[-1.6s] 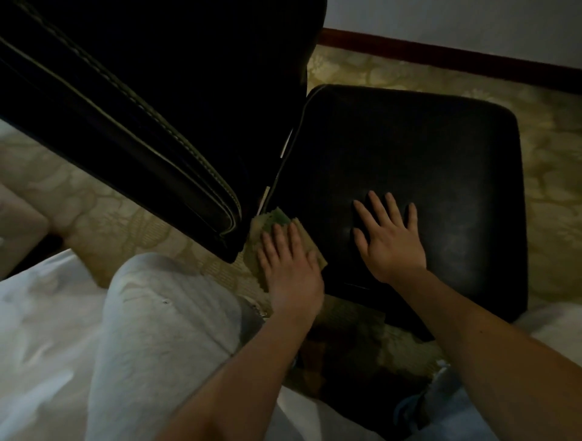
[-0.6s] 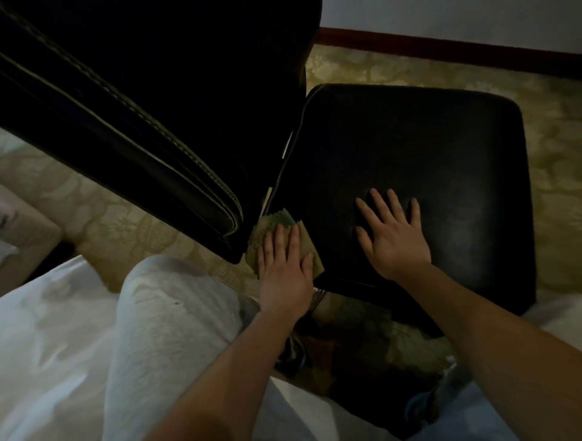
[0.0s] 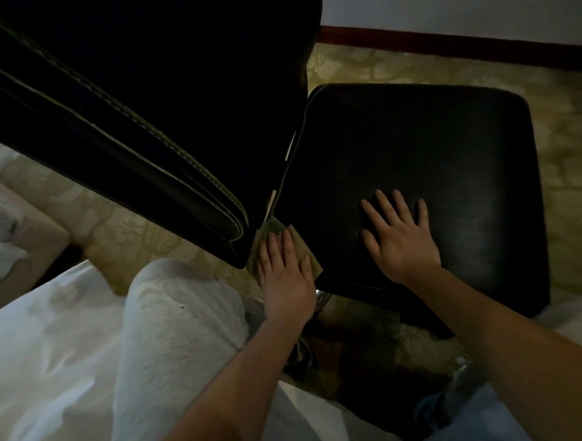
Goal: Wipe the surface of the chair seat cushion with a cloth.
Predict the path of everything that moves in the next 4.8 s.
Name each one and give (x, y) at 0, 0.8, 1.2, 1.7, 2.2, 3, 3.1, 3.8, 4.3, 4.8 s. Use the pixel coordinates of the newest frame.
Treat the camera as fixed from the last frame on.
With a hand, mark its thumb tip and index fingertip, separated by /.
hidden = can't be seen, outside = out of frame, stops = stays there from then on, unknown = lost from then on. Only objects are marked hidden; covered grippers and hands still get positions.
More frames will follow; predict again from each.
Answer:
olive green cleaning cloth: (283, 249) (285, 232) (289, 210) (287, 219) (285, 226) (285, 222) (286, 217) (288, 211) (294, 195) (289, 215)
left hand: (305, 258)/(283, 232) (306, 234)/(287, 207) (309, 208)/(293, 183) (307, 217)/(289, 191) (306, 231)/(290, 203) (305, 226)/(291, 200) (305, 218)/(290, 192) (305, 215)/(285, 192) (308, 196)/(286, 174) (306, 218)/(284, 194)
right hand: (364, 229)/(367, 199) (339, 223)/(341, 193) (339, 223)/(342, 192) (339, 225)/(341, 193) (334, 212)/(335, 181) stops

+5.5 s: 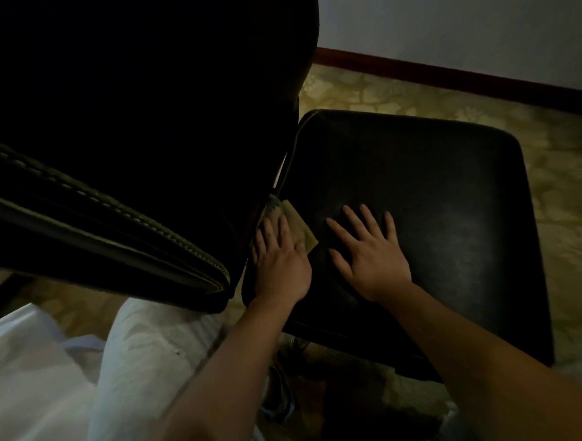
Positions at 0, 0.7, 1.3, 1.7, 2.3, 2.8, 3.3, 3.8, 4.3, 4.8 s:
olive green cleaning cloth: (284, 231) (285, 210) (284, 217) (289, 200) (282, 223) (294, 189) (290, 206) (300, 175) (295, 201) (298, 169)
left hand: (299, 239)/(278, 211) (308, 202)/(281, 182) (301, 213)/(283, 188) (306, 195)/(286, 173) (302, 224)/(283, 197) (313, 185)/(292, 162) (310, 208)/(293, 181) (321, 177)/(304, 152) (319, 202)/(298, 177) (317, 165)/(297, 145)
right hand: (331, 248)/(330, 219) (339, 232)/(338, 200) (336, 210)/(339, 179) (335, 209)/(339, 179) (335, 210)/(339, 179) (335, 209)/(340, 180) (346, 194)/(351, 165) stops

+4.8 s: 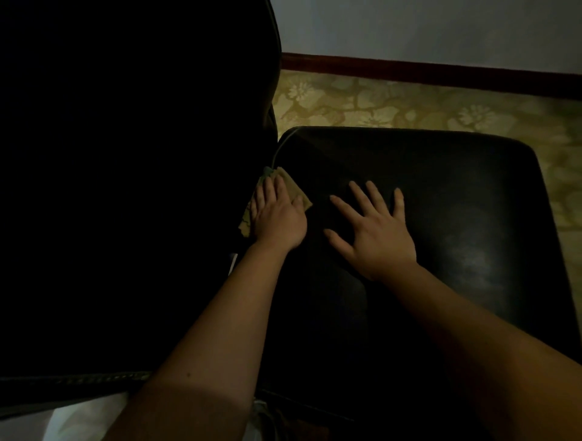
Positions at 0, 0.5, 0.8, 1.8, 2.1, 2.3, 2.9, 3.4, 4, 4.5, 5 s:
olive green cleaning cloth: (275, 200) (272, 217) (276, 200) (283, 185) (288, 166) (286, 173) (284, 173) (286, 167) (287, 159) (292, 168) (306, 164)
left hand: (295, 195)/(272, 173) (292, 220)/(271, 192) (296, 192)/(273, 170) (305, 183)/(287, 160) (307, 161)/(288, 141) (307, 172)/(289, 148) (303, 167)/(283, 146) (306, 167)/(289, 145) (305, 155)/(291, 138) (312, 176)/(313, 162) (338, 171)/(333, 157)
right hand: (326, 228)/(332, 194) (334, 204)/(341, 171) (334, 203)/(342, 171) (335, 203)/(342, 173) (335, 202)/(342, 173) (336, 203)/(342, 173) (336, 203)/(343, 174) (334, 202)/(342, 172) (335, 202)/(343, 172) (336, 203)/(343, 171) (339, 201)/(353, 171)

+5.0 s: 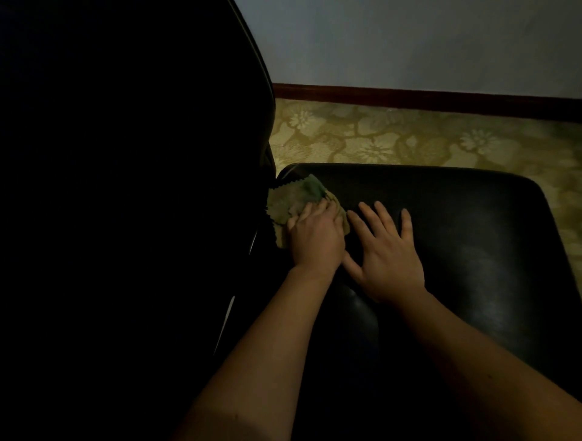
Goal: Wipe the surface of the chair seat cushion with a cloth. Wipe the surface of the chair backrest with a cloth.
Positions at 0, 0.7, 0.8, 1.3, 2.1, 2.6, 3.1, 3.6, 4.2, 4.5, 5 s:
olive green cleaning cloth: (304, 206) (298, 219) (299, 219) (293, 201) (291, 187) (297, 176) (302, 249) (354, 404) (334, 428) (339, 430) outside
left hand: (337, 213)/(331, 197) (318, 222)/(304, 200) (323, 215)/(306, 195) (320, 202)/(302, 179) (312, 181)/(309, 175) (322, 173)/(320, 165) (335, 251)/(337, 228) (325, 369)/(338, 369) outside/(285, 395) outside/(263, 400) outside
right hand: (338, 246)/(352, 212) (344, 240)/(367, 201) (344, 240)/(366, 203) (343, 243)/(361, 215) (345, 242)/(362, 215) (344, 241)/(361, 212) (370, 270)/(377, 220) (384, 428)/(377, 364) outside/(326, 404) outside (265, 423)/(257, 424)

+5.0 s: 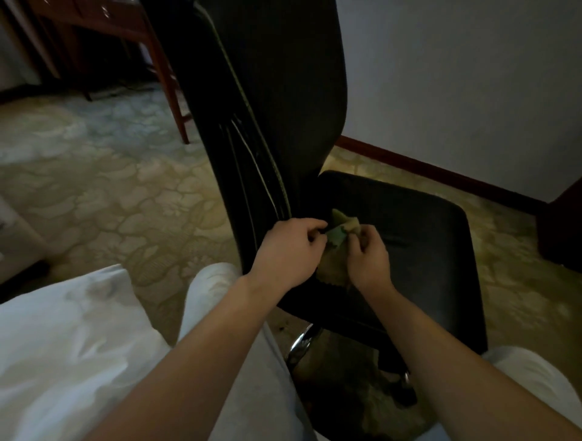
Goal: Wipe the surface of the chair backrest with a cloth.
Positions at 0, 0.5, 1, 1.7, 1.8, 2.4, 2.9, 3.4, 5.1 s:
olive green cleaning cloth: (339, 246) (315, 165) (254, 80) (247, 54) (242, 45) (232, 20) (244, 56) (243, 59) (248, 76)
left hand: (326, 229)/(328, 216) (285, 138)/(292, 131) (196, 64)/(188, 104) (205, 95)/(189, 33) (205, 96)/(187, 32) (206, 97)/(186, 36) (205, 98)/(186, 45) (206, 104)/(188, 52) (212, 139)/(186, 89)
right hand: (353, 233)/(349, 235) (334, 141)/(326, 138) (256, 102)/(240, 68) (243, 86)/(226, 34) (235, 69)/(220, 22) (237, 43)/outside (240, 67)/(228, 30) (242, 68)/(226, 33) (252, 86)/(238, 57)

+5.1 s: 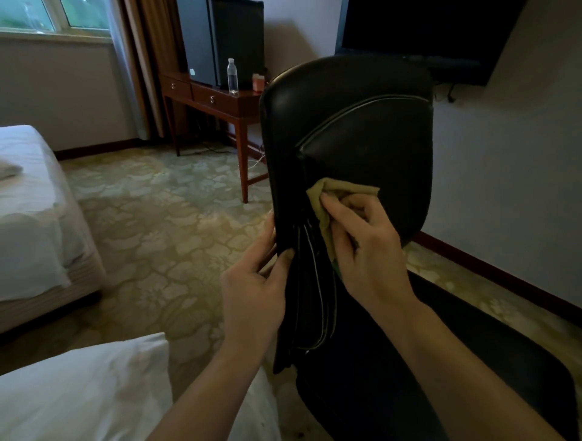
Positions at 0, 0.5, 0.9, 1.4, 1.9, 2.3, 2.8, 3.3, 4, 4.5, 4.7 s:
olive green cleaning cloth: (333, 208) (341, 235) (331, 199) (329, 193) (336, 216) (342, 247) (334, 225) (326, 204) (327, 222) (340, 239) (318, 218)
right hand: (335, 219)/(326, 190) (344, 243)/(330, 222) (331, 213)/(323, 179) (331, 206)/(323, 173) (338, 229)/(330, 197) (343, 257)/(332, 240) (334, 237)/(326, 218) (330, 218)/(324, 194) (330, 230)/(322, 218) (339, 250)/(333, 229) (327, 232)/(318, 214)

